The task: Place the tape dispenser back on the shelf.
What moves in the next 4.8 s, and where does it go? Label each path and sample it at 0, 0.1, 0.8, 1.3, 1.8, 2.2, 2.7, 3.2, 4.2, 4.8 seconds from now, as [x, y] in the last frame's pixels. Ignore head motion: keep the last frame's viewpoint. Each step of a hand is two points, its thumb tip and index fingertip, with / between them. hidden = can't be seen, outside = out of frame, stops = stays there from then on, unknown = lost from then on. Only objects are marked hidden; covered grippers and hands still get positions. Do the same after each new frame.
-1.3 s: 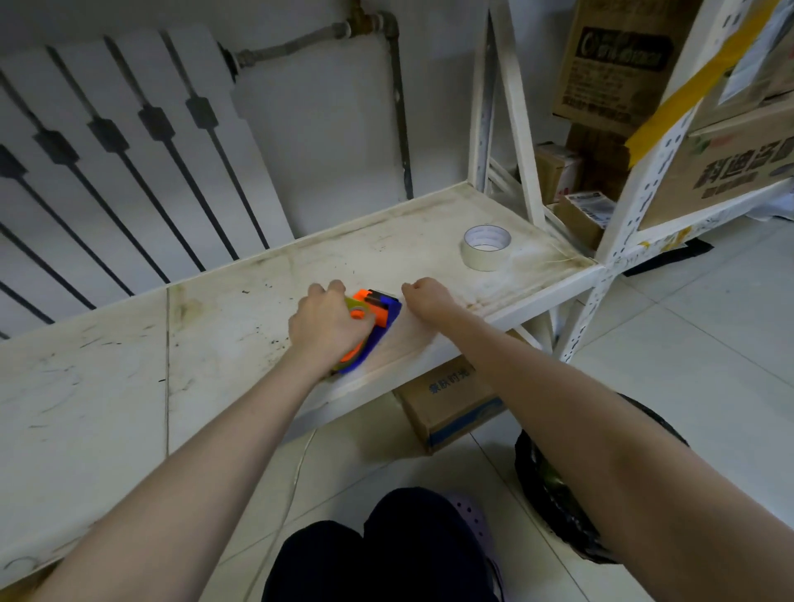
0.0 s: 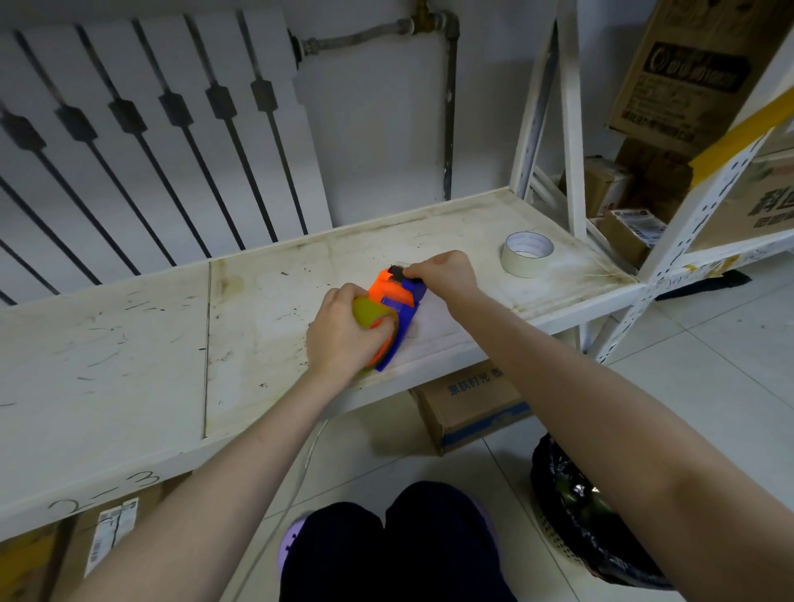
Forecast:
left hand: [390, 315]/[368, 296] [385, 314]/[361, 296] [392, 284]/[367, 281] [401, 284]/[367, 277] [399, 288]/[364, 278] [402, 292]/[366, 282] [404, 293]/[368, 282] [404, 292]/[367, 280] [398, 286]/[368, 276] [405, 267]/[373, 274]
right hand: [405, 273]/[417, 281] [399, 266]/[408, 273] [385, 257]/[399, 259] [396, 239]/[409, 243] [407, 226]/[409, 234] [403, 246]/[406, 244] [400, 283]/[396, 284] [401, 287]/[386, 279] [403, 298]/[392, 301] [339, 344]/[391, 296]

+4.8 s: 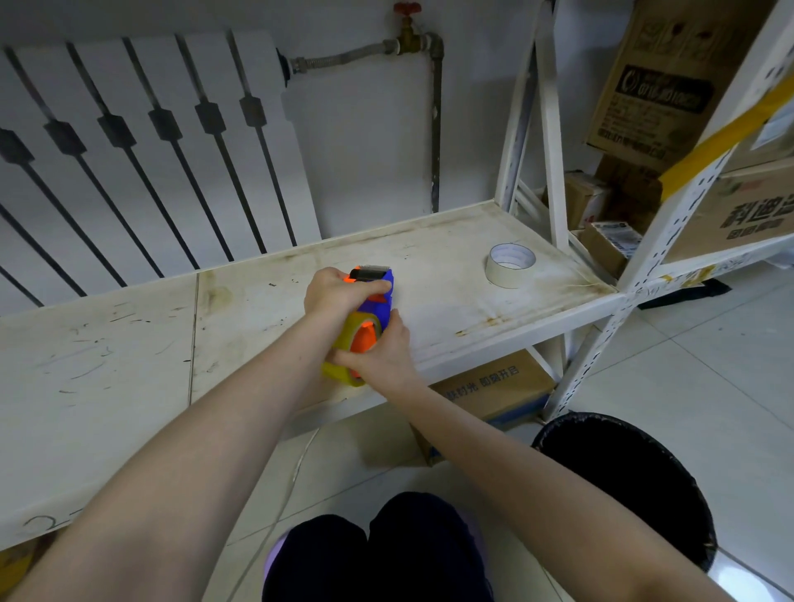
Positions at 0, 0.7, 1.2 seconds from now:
blue and orange tape dispenser: [362, 323] [442, 285] [448, 282]
left hand: [389, 279]/[358, 285] [393, 298]/[375, 301] [366, 306]/[358, 299]
right hand: [323, 354]/[376, 307] [414, 302]/[462, 265] [435, 315]/[451, 254]

